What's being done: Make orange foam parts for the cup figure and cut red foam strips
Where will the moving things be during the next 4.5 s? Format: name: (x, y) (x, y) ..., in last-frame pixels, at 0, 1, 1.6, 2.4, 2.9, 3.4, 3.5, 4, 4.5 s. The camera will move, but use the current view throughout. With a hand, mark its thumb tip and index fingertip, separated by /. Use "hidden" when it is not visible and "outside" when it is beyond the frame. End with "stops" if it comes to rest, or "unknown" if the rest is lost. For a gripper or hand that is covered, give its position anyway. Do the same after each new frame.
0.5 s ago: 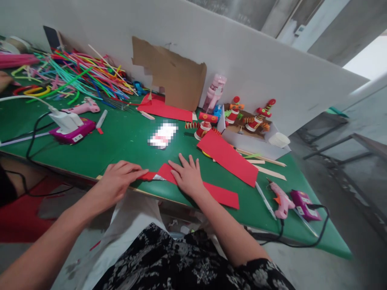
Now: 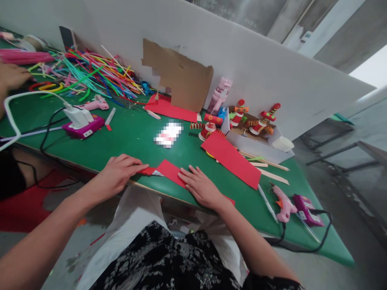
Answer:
red utility knife: (147, 171) (150, 174) (153, 176) (159, 178) (160, 179) (151, 173) (152, 174) (154, 176) (160, 177)
long red foam strip: (193, 184) (194, 185) (194, 184) (194, 185) (190, 183) (185, 180) stops
left hand: (129, 173)/(150, 167) (131, 174)/(153, 170) (134, 176)/(157, 171) (139, 177)/(160, 174) (142, 178)/(162, 175) (132, 174)/(152, 170) (132, 175)/(153, 170) (136, 176)/(157, 171) (140, 177)/(160, 173)

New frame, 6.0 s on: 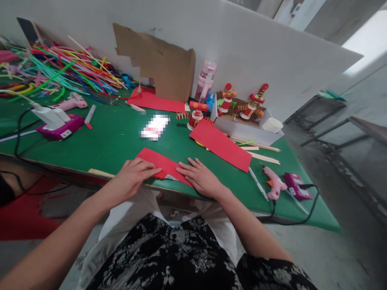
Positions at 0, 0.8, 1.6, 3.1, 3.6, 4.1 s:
red utility knife: (160, 175) (152, 170) (159, 174) (165, 179) (168, 181) (172, 183)
left hand: (141, 175)/(162, 170) (131, 172)/(153, 166) (138, 174)/(159, 169) (145, 178)/(166, 173) (148, 179)/(168, 175) (151, 181)/(172, 177)

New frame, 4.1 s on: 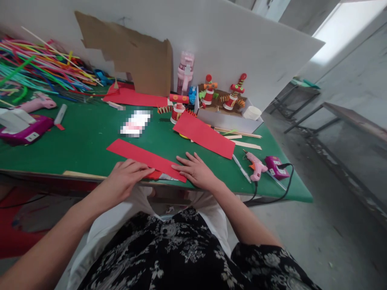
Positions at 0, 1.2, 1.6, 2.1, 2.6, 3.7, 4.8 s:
red utility knife: (154, 175) (91, 143) (73, 149) (70, 147) stops
long red foam strip: hidden (154, 160) (152, 161) (175, 172) (176, 176) (175, 177) (167, 177)
long red foam strip: hidden hidden hidden hidden (185, 173) (206, 159) (206, 159)
left hand: (135, 176)/(156, 171) (86, 150)/(91, 140) (96, 152)/(103, 142) (156, 185)/(159, 168) (137, 169)/(142, 170) (133, 181)/(140, 179) (129, 183)/(136, 179)

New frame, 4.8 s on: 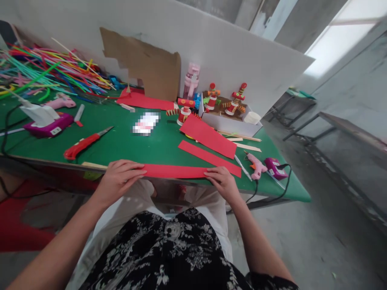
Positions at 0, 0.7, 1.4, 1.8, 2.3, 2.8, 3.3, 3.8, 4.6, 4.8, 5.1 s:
left hand: (141, 174)/(147, 172) (143, 169)/(151, 168) (166, 168)/(164, 173) (167, 166)/(163, 172) (167, 166)/(163, 172) (167, 166)/(164, 170) (168, 175)/(176, 170) (167, 181)/(175, 173) (165, 185)/(172, 172) (166, 185)/(176, 168) (167, 184)/(180, 163)
right hand: (208, 175)/(202, 174) (178, 177)/(177, 170) (177, 172)/(179, 175) (177, 171)/(183, 175) (177, 171)/(184, 174) (177, 168)/(184, 173) (177, 170)/(183, 173) (202, 175)/(205, 176) (211, 174)/(215, 178) stops

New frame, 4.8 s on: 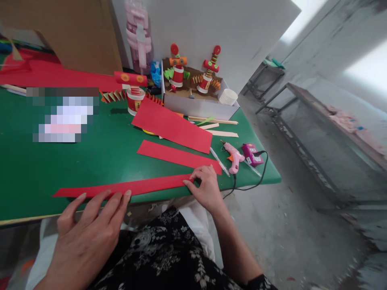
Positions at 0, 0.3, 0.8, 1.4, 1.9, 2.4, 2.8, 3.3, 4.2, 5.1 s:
long red foam strip: (137, 187) (136, 186) (136, 186) (133, 186) (132, 187) (130, 188) (138, 186) (127, 188) (129, 186) (135, 186)
left hand: (117, 217)/(130, 187) (117, 216)/(130, 185) (117, 215)/(129, 188) (116, 214)/(129, 196) (116, 214)/(130, 195) (117, 213)/(129, 192) (120, 208)/(134, 190) (44, 204)/(57, 189) (59, 193)/(63, 200) (99, 214)/(105, 190)
right hand: (184, 180)/(189, 183) (187, 180)/(192, 185) (191, 180)/(194, 183) (117, 235)/(126, 192) (126, 231)/(133, 190) (154, 221)/(159, 180) (148, 223)/(157, 175) (99, 246)/(106, 192) (100, 244)/(103, 194) (106, 236)/(102, 194)

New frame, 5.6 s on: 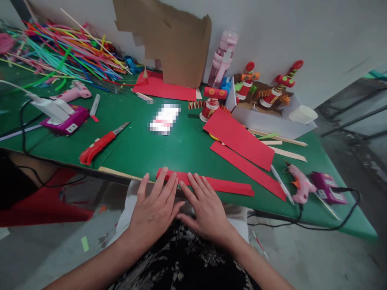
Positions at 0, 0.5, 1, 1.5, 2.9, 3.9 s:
left hand: (183, 198)/(183, 178) (169, 199)/(168, 178) (184, 207)/(185, 179) (168, 200)/(171, 177) (163, 195)/(173, 177) (177, 196)/(187, 178)
right hand: (177, 215)/(179, 181) (175, 215)/(179, 181) (177, 214)/(179, 183) (209, 210)/(213, 184) (223, 210)/(222, 186) (199, 211)/(207, 180)

